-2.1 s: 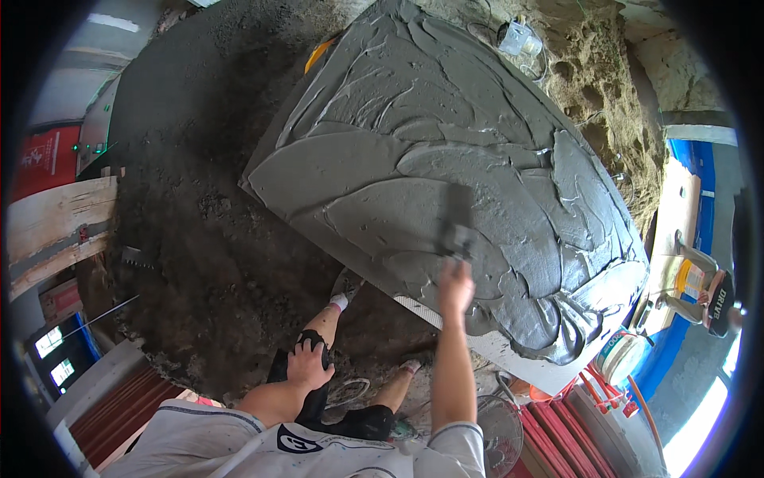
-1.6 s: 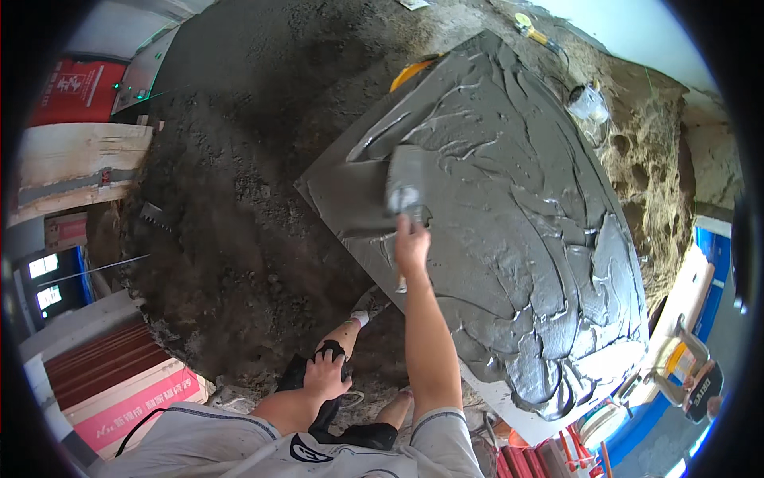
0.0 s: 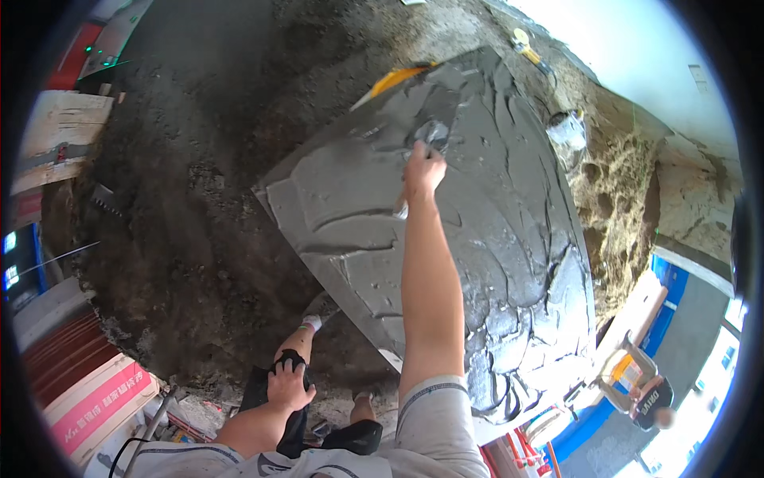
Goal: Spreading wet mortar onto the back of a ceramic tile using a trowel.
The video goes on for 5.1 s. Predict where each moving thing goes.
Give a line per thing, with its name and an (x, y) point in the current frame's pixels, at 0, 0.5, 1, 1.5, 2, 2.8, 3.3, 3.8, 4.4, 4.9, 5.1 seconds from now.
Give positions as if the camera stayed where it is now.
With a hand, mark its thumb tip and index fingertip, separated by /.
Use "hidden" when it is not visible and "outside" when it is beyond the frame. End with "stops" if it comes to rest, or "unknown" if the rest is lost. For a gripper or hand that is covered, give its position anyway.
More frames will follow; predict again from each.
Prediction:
flat steel trowel with wooden handle: (430, 134) (545, 317) (546, 311) (478, 109) (530, 140) (485, 87) (531, 97) (510, 128) (435, 340) (465, 374) (471, 397)
left hand: (314, 389)/(301, 367) (327, 398)/(313, 377) (335, 397)/(325, 363) (309, 364)/(303, 329) (306, 360)/(297, 327) (319, 363)/(308, 331) (317, 364)/(306, 332) (307, 371)/(299, 337) (323, 377)/(318, 346) (338, 416)/(342, 392) (331, 430)/(330, 405)
right hand: (421, 145)/(418, 158) (538, 321)/(530, 327) (538, 322)/(528, 323) (486, 124)/(477, 135) (545, 153)/(543, 159) (506, 95)/(513, 100) (543, 110)/(547, 124) (524, 142)/(521, 153) (443, 361)/(450, 357) (470, 389)/(468, 391) (465, 414)/(467, 414)

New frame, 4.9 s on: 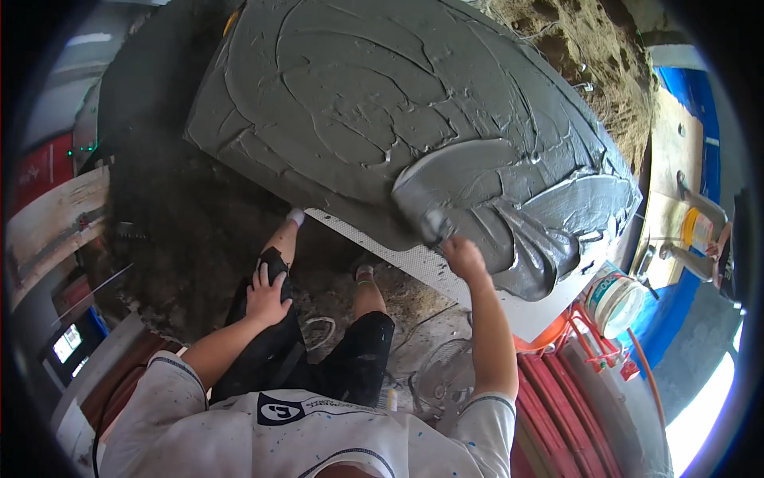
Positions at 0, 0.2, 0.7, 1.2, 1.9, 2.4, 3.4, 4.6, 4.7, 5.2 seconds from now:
flat steel trowel with wooden handle: (433, 223) (465, 259) (352, 213) (378, 252) (393, 256) (306, 223) (395, 270) (493, 289) (496, 305) (427, 280)
left hand: (287, 303)/(281, 272) (278, 318)/(271, 288) (285, 313)/(278, 284) (266, 316)/(264, 293) (288, 326)/(285, 305) (279, 327)/(275, 306) (280, 326)/(275, 306) (287, 323)/(284, 304) (281, 323)/(278, 304) (281, 322)/(276, 305)
right hand: (448, 242)/(452, 248) (464, 285)/(471, 287) (344, 231)/(349, 237) (375, 268)/(366, 272) (380, 272)/(374, 275) (292, 246)/(301, 251) (386, 290)/(377, 293) (479, 298)/(476, 304) (491, 311)/(479, 316) (409, 296)/(412, 300)

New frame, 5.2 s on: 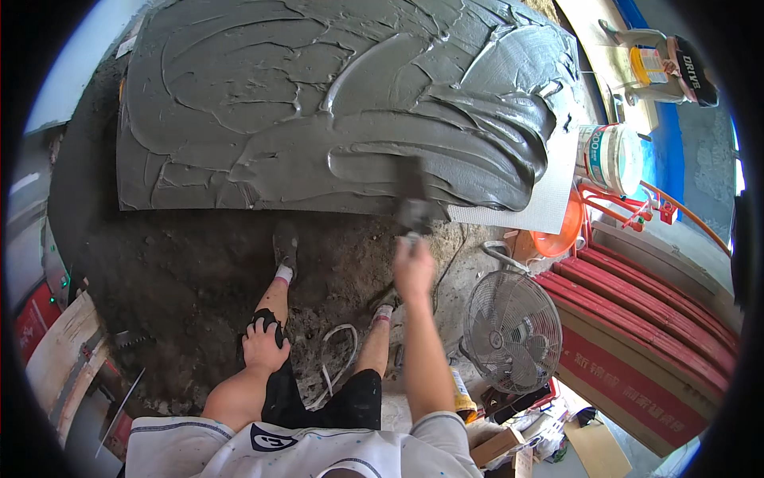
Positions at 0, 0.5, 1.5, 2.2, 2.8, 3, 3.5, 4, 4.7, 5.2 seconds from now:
flat steel trowel with wooden handle: (413, 213) (438, 258) (512, 250) (432, 135) (535, 200) (513, 205) (523, 231) (522, 240) (576, 236) (449, 265)
left hand: (286, 343)/(273, 327) (289, 346)/(277, 329) (297, 342)/(286, 325) (280, 330)/(270, 313) (307, 334)/(294, 324) (332, 322)/(316, 314) (354, 319)/(338, 307) (353, 321)/(337, 311) (368, 322)/(354, 314) (358, 331)/(345, 323)
right hand: (401, 240)/(409, 244) (430, 276)/(419, 277) (510, 261)/(499, 264) (419, 159)/(428, 171) (522, 212)/(519, 224) (511, 225)/(505, 232) (521, 250)/(519, 261) (514, 261)/(514, 264) (569, 245)/(564, 250) (460, 293)/(463, 288)

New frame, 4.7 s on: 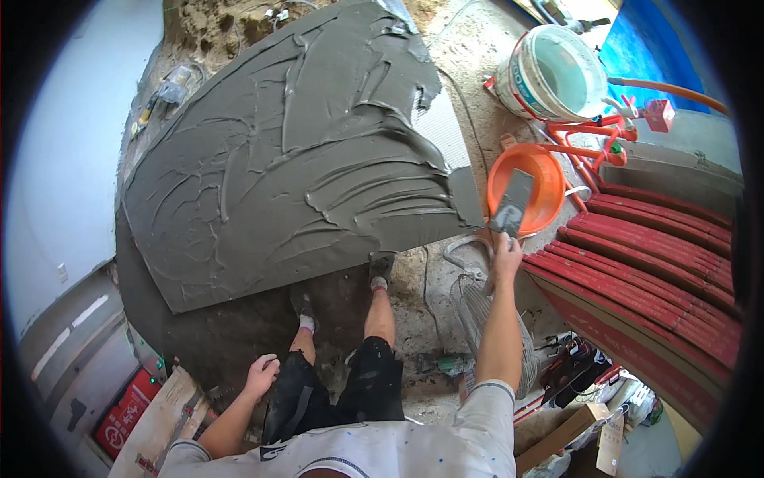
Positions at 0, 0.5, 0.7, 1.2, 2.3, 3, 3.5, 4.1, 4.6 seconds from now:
flat steel trowel with wooden handle: (509, 216) (368, 298) (325, 290) (404, 168) (484, 146) (387, 177) (453, 178) (427, 8) (407, 5)
left hand: (277, 363)/(277, 357) (277, 368)/(277, 363) (274, 367)/(275, 363) (269, 347)/(271, 344) (363, 351)/(332, 332) (358, 347)/(328, 331) (362, 342)/(330, 328) (381, 330)/(349, 315) (367, 336)/(336, 322)
right hand: (498, 233)/(498, 240) (384, 320)/(391, 314) (337, 310)/(346, 298) (400, 185)/(404, 199) (494, 165)/(496, 171) (405, 188)/(420, 182) (475, 187)/(485, 182) (437, 16)/(446, 23) (421, 2)/(433, 12)

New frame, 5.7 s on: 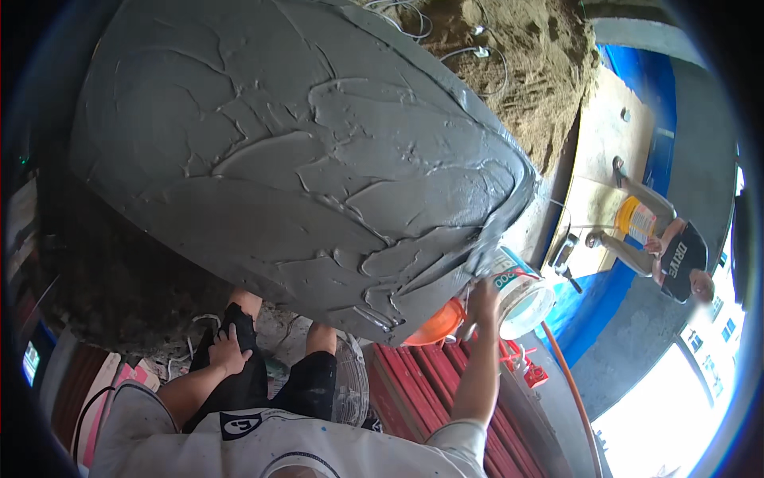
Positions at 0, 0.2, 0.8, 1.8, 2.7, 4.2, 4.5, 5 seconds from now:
flat steel trowel with wooden handle: (481, 261) (432, 308) (518, 226) (239, 73) (286, 45) (237, 264) (360, 350) (346, 345)
left hand: (249, 354)/(230, 323) (258, 356)/(239, 325) (268, 362)/(248, 333) (254, 357)/(236, 331) (134, 283)/(120, 259) (147, 290)/(132, 268) (174, 309)/(162, 285) (190, 285)/(189, 266)
right hand: (475, 283)/(479, 284) (435, 329)/(433, 334) (519, 244)/(511, 253) (239, 82)/(255, 92) (297, 48)/(286, 65) (239, 292)/(252, 290) (354, 366)/(360, 367) (337, 354)/(327, 352)

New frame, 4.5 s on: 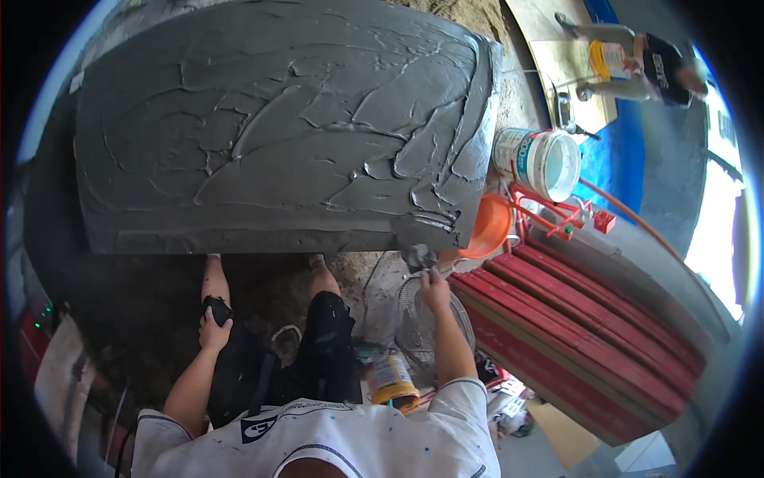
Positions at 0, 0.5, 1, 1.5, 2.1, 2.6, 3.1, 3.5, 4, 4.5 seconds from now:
flat steel trowel with wooden handle: (418, 256) (405, 268) (442, 258) (224, 226) (119, 253) (260, 248) (175, 283) (102, 249) (116, 298) (157, 270)
left hand: (228, 322)/(207, 307) (229, 267)/(222, 254) (127, 239)/(122, 220) (140, 456)/(141, 456) (164, 431)/(171, 429) (159, 424)/(164, 420) (160, 421)/(166, 419) (169, 424)/(175, 422) (164, 424)/(171, 422) (141, 413)/(146, 410)
right hand: (422, 273)/(428, 274) (402, 281)/(392, 286) (440, 268)/(432, 269) (231, 242)/(229, 250) (120, 270)/(131, 267) (254, 268)/(258, 274) (181, 303)/(188, 300) (108, 265)/(114, 257) (118, 307)/(122, 310) (160, 281)/(161, 288)

